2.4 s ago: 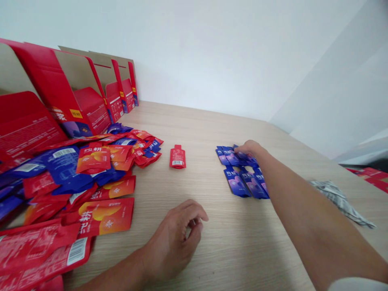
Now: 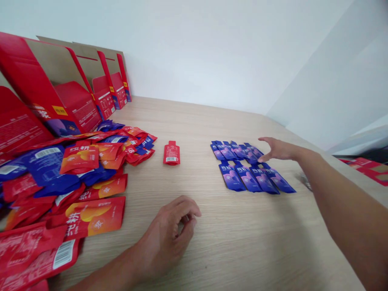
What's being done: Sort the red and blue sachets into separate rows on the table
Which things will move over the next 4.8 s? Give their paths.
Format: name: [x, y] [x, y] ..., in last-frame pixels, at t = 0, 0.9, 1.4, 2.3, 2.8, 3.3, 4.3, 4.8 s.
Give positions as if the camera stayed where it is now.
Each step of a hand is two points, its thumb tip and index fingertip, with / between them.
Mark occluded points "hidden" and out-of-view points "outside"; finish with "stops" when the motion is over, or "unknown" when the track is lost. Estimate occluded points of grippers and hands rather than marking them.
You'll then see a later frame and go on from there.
blue sachet: [46, 165] [46, 165] [46, 165] [46, 165] [46, 165] [46, 165] [46, 165] [30, 177]
left hand: [194, 220]/[200, 225] [196, 216]/[203, 223] [195, 214]/[201, 221] [194, 215]/[200, 221] [194, 215]/[200, 222] [194, 216]/[199, 221] [190, 232]/[200, 229] unknown
right hand: [256, 160]/[255, 140] [236, 136]/[238, 134] [230, 137]/[230, 137] [242, 141]/[243, 143] [226, 139]/[227, 141] [226, 142]/[229, 144] [68, 187]/[77, 168] [31, 208]/[43, 189]

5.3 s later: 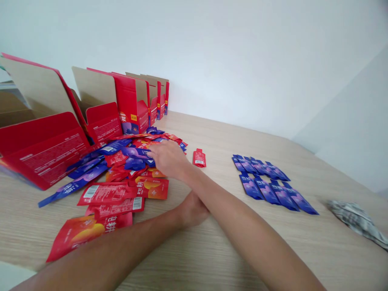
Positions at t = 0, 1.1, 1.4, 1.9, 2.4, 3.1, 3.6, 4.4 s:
blue sachet: [138, 153] [203, 179] [248, 164] [279, 168] [277, 169] stops
blue sachet: hidden [146, 156] [146, 156] [146, 156] [146, 156] [140, 154] [143, 155] [204, 179]
left hand: [224, 200]/[219, 197] [200, 169]/[210, 171] [224, 196]/[218, 181] [225, 205]/[224, 189] [224, 205]/[224, 190] [222, 213]/[237, 205] [224, 212]/[225, 196] [207, 176]/[206, 178]
right hand: [149, 154]/[152, 158] [202, 191]/[207, 184] [248, 171]/[251, 168] [275, 166]/[282, 170] unknown

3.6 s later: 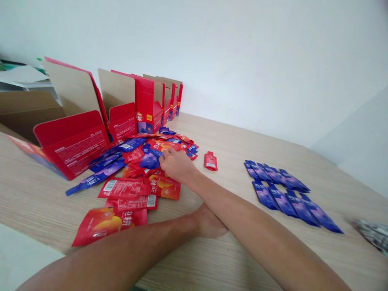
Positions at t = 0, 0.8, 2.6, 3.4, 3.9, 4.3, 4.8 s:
blue sachet: [158, 154] [216, 183] [269, 172] stops
blue sachet: [150, 161] [150, 161] [150, 161] [144, 162] [172, 157] [214, 188] [218, 185]
left hand: [240, 218]/[241, 201] [221, 179]/[220, 182] [236, 213]/[239, 200] unknown
right hand: [164, 161]/[163, 161] [226, 186]/[228, 187] [262, 164]/[268, 162] [139, 172]/[147, 162] [182, 164]/[182, 168] [224, 207]/[219, 199] [215, 198]/[222, 194]

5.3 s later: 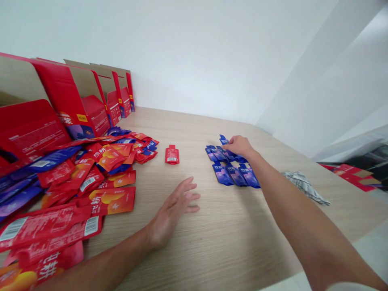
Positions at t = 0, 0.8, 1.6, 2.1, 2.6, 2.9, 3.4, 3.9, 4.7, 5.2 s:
blue sachet: [227, 145] [220, 153] stops
blue sachet: [16, 200] [16, 200] outside [18, 174] [175, 173] [170, 173] [174, 177] [214, 156] [229, 170] [229, 170]
left hand: [191, 190]/[193, 179] [199, 208]/[195, 183] unknown
right hand: [223, 146]/[229, 147] [218, 152]/[225, 151] outside [61, 168]/[53, 168] [167, 176]/[172, 176] [175, 163]/[178, 169] [175, 181]/[181, 173] [212, 160]/[215, 157] [229, 172]/[236, 173] [227, 171]/[235, 172]

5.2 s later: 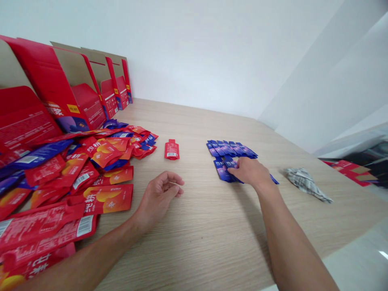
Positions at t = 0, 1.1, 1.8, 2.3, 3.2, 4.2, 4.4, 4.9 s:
blue sachet: [115, 165] [114, 166] [124, 162] [164, 174] [242, 157] [244, 167] [244, 167] [246, 171]
right hand: [229, 167]/[237, 169] [121, 170]/[124, 168] [135, 158]/[139, 166] [185, 175]/[185, 181] [230, 158]/[239, 158] [238, 165]/[246, 164] [237, 163]/[246, 162] [161, 146]/[163, 154]

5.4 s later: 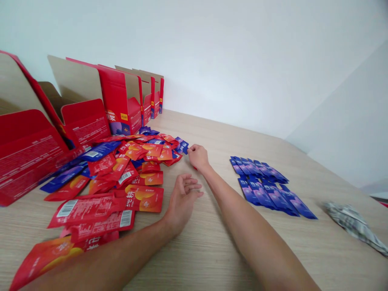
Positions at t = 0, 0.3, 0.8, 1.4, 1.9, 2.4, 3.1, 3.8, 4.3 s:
blue sachet: [182, 146] [204, 165] [203, 198] [255, 178] [294, 197] [292, 197] [297, 201] stops
blue sachet: [175, 154] [175, 154] [175, 154] [175, 154] [175, 154] [175, 154] [175, 154] [177, 150] [222, 200]
left hand: [202, 191]/[191, 177] [193, 178]/[185, 173] [207, 184]/[205, 184] [215, 198]/[211, 182] [221, 205]/[216, 186] [222, 207]/[217, 187] [216, 206]/[206, 186] [203, 193]/[192, 177] [199, 174]/[212, 187]
right hand: [189, 150]/[187, 153] [217, 155]/[215, 155] [201, 180]/[206, 174] [247, 184]/[250, 179] [290, 197]/[296, 199] [285, 194]/[292, 199] [188, 162]/[183, 164] [184, 153]/[181, 154] [225, 172]/[216, 176]

